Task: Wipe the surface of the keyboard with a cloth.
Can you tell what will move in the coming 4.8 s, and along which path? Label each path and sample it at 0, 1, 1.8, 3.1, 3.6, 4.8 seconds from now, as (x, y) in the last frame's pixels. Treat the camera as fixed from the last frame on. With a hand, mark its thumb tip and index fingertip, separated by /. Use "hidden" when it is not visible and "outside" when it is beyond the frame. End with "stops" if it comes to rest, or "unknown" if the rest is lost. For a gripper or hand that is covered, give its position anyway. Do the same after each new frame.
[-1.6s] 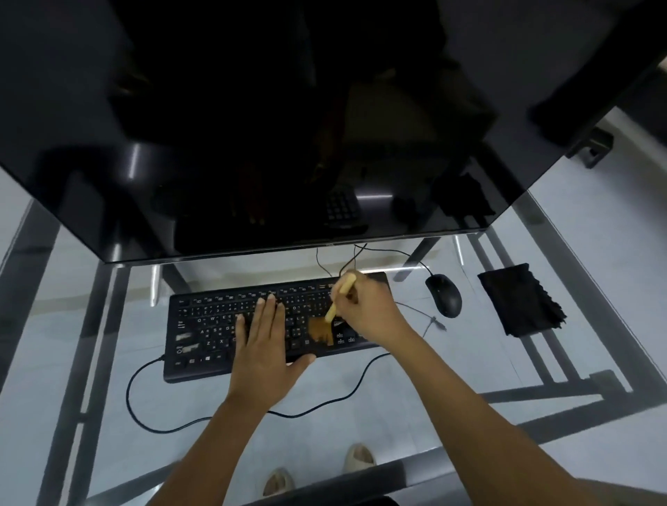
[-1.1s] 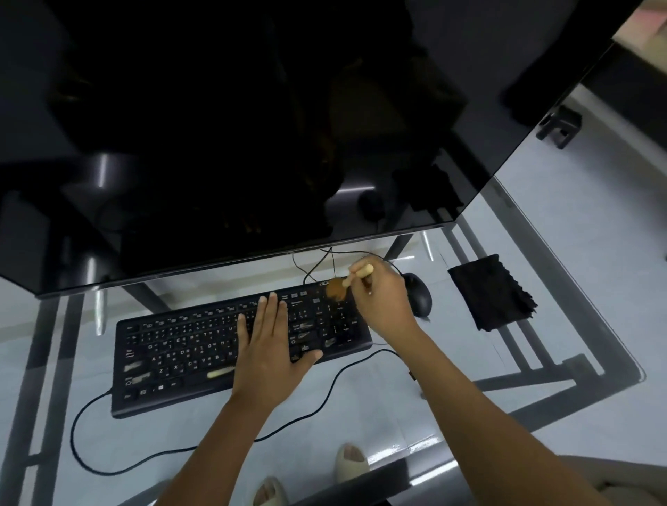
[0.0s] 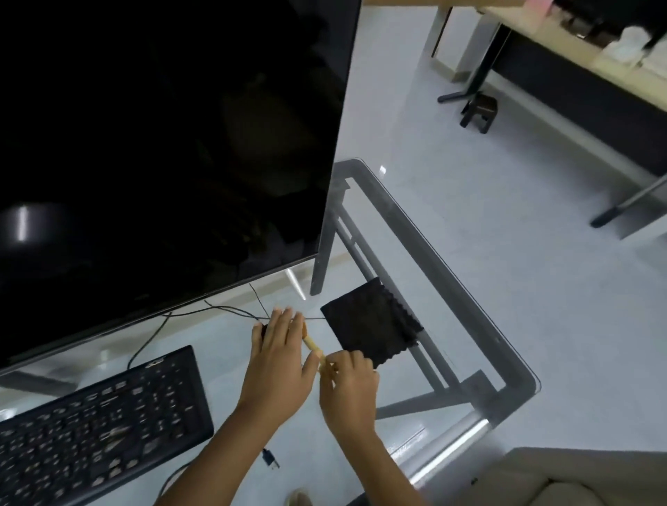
small brush with yellow handle: (318, 355) hidden (289, 375) stops
black cleaning cloth: (371, 321) (294, 338) (24, 471) outside outside outside
left hand: (317, 348)/(299, 313) (293, 291)/(289, 289) outside outside outside outside
right hand: (321, 371)/(324, 366) (303, 310)/(287, 295) outside outside outside outside

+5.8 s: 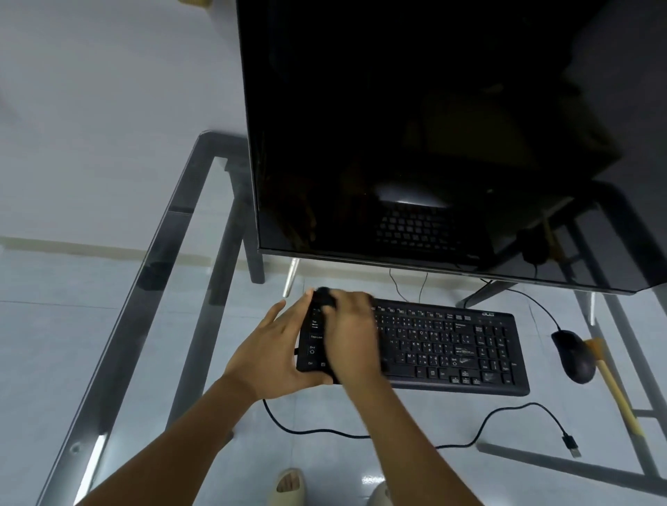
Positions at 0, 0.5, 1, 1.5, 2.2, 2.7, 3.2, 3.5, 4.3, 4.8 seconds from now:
black cleaning cloth: (346, 329) (356, 324) (357, 322) (363, 364) (369, 377) (376, 354) (373, 325) (368, 357) (485, 388) (491, 388)
left hand: (338, 374)/(311, 283) (339, 378)/(311, 284) (340, 387)/(314, 285) (339, 391)/(317, 291) (338, 395)/(316, 292) (338, 392)/(315, 286) (338, 386)/(313, 285) (338, 389)/(312, 287) (433, 338)/(421, 307) (439, 349)/(424, 308)
right hand: (331, 311)/(333, 294) (330, 306)/(320, 292) (326, 307)/(315, 294) (334, 380)/(318, 366) (353, 374)/(340, 358) (373, 324)/(365, 308) (370, 291)/(368, 281) (363, 332)/(357, 313) (463, 389)/(452, 363) (470, 354)/(468, 348)

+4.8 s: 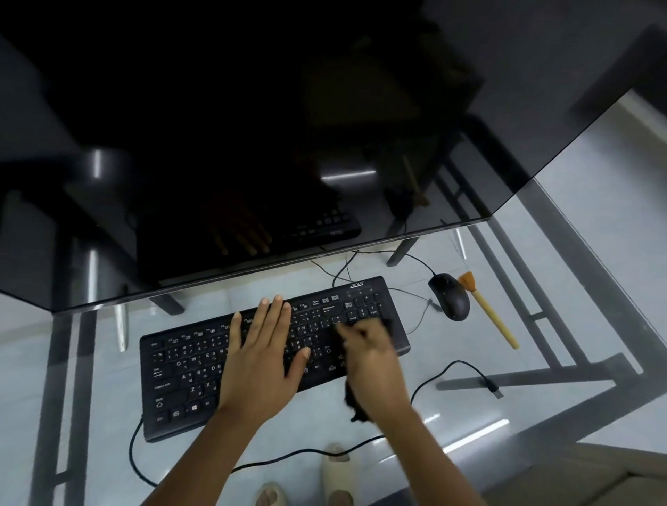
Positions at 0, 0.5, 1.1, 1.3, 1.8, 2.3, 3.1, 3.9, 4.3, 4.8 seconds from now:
black cleaning cloth: (360, 367) (383, 339) (346, 321) (371, 310) (382, 328) (377, 325) (370, 351) (395, 361) (404, 306) (375, 308)
left hand: (304, 346)/(285, 306) (322, 363)/(285, 307) (323, 367)/(277, 300) (326, 370)/(273, 294) (322, 366)/(288, 307) (322, 366)/(288, 303) (321, 367)/(288, 304) (324, 380)/(288, 308) stops
right hand: (331, 342)/(336, 333) (382, 309)/(378, 296) (314, 311)/(302, 295) (370, 287)/(356, 276) (390, 303)/(376, 287) (382, 299)/(375, 285) (368, 342)/(352, 327) (402, 339)/(384, 322) (390, 284)/(387, 270) (343, 295)/(334, 287)

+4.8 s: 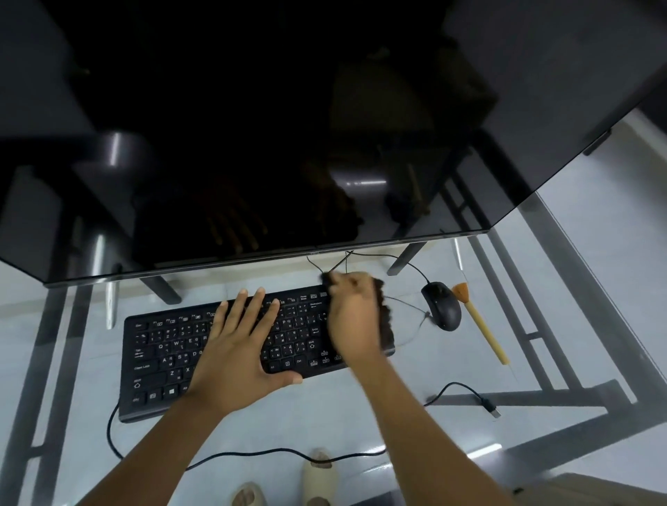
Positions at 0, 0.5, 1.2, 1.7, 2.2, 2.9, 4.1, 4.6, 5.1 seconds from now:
black cleaning cloth: (365, 310) (336, 334) (296, 323) (251, 331) (236, 339) (192, 389) (169, 379) (198, 427) (228, 370)
left hand: (304, 374)/(276, 301) (304, 372)/(269, 296) (188, 399)/(142, 324) (172, 404)/(111, 326) (159, 399)/(102, 328) (78, 363)/(110, 327) (104, 376)/(84, 327) (101, 386)/(88, 334) (156, 356)/(157, 318)
right hand: (334, 293)/(326, 285) (310, 322)/(308, 300) (273, 308)/(266, 293) (220, 315)/(213, 301) (214, 326)/(201, 310) (146, 417)/(126, 408) (140, 356)/(137, 343) (145, 425)/(133, 409) (149, 362)/(169, 366)

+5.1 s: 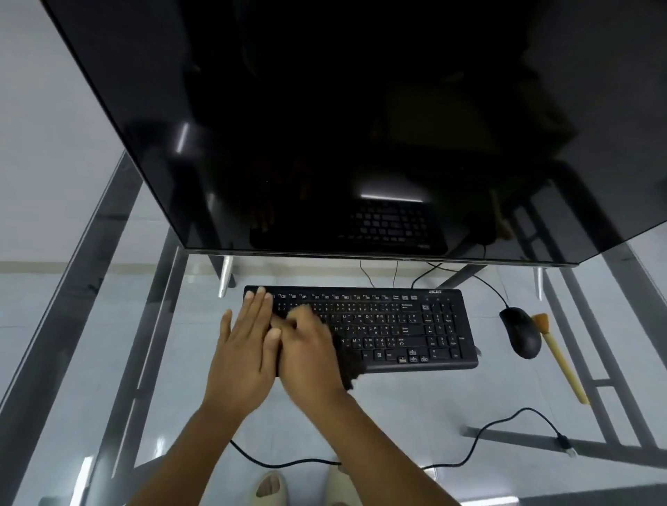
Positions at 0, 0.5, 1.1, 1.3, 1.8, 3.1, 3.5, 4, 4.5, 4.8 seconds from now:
black cleaning cloth: (328, 353) (331, 342) (356, 347) (413, 344) (382, 336) (332, 376) (419, 346) (446, 327) (412, 348) (412, 329)
left hand: (274, 327)/(269, 295) (283, 337)/(265, 300) (296, 348)/(264, 298) (301, 354)/(265, 292) (283, 368)/(247, 290) (275, 373)/(248, 307) (299, 363)/(264, 313) (374, 338)/(355, 302) (379, 339)/(357, 302) (346, 347)/(309, 296)
right hand: (265, 332)/(277, 339) (307, 322)/(295, 310) (325, 327)/(342, 333) (407, 316)/(407, 305) (372, 303)/(370, 297) (301, 365)/(302, 364) (386, 327)/(391, 332) (431, 298)/(421, 292) (371, 323)/(377, 319) (395, 310)/(397, 293)

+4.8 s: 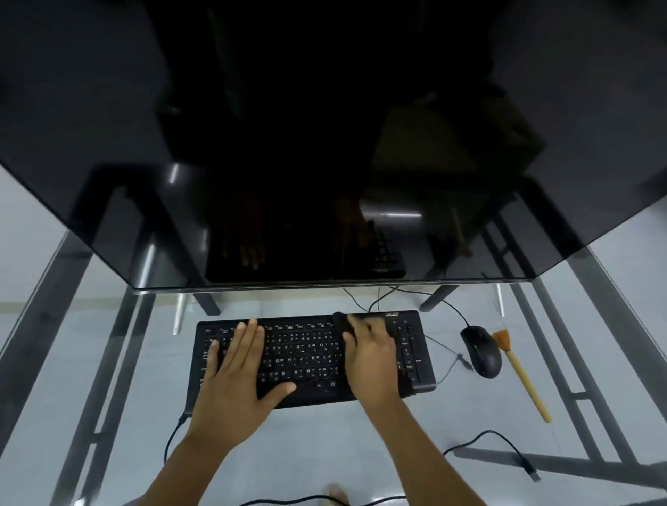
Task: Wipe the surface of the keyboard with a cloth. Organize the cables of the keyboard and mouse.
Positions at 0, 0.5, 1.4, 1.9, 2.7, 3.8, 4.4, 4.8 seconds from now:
black cleaning cloth: (365, 355) (291, 380) (225, 382) (227, 386) (244, 409) (507, 400) (610, 373) (589, 368)
left hand: (292, 380)/(259, 329) (242, 394)/(205, 331) (237, 398)/(206, 339) (238, 399)/(206, 337) (237, 407)/(205, 337) (474, 363)/(464, 367) (554, 343)/(541, 328) (552, 369)/(546, 332)
right hand: (347, 337)/(349, 319) (276, 359)/(274, 339) (219, 371)/(213, 347) (218, 385)/(206, 366) (240, 393)/(227, 380) (479, 398)/(481, 379) (611, 363)/(610, 358) (585, 365)/(582, 346)

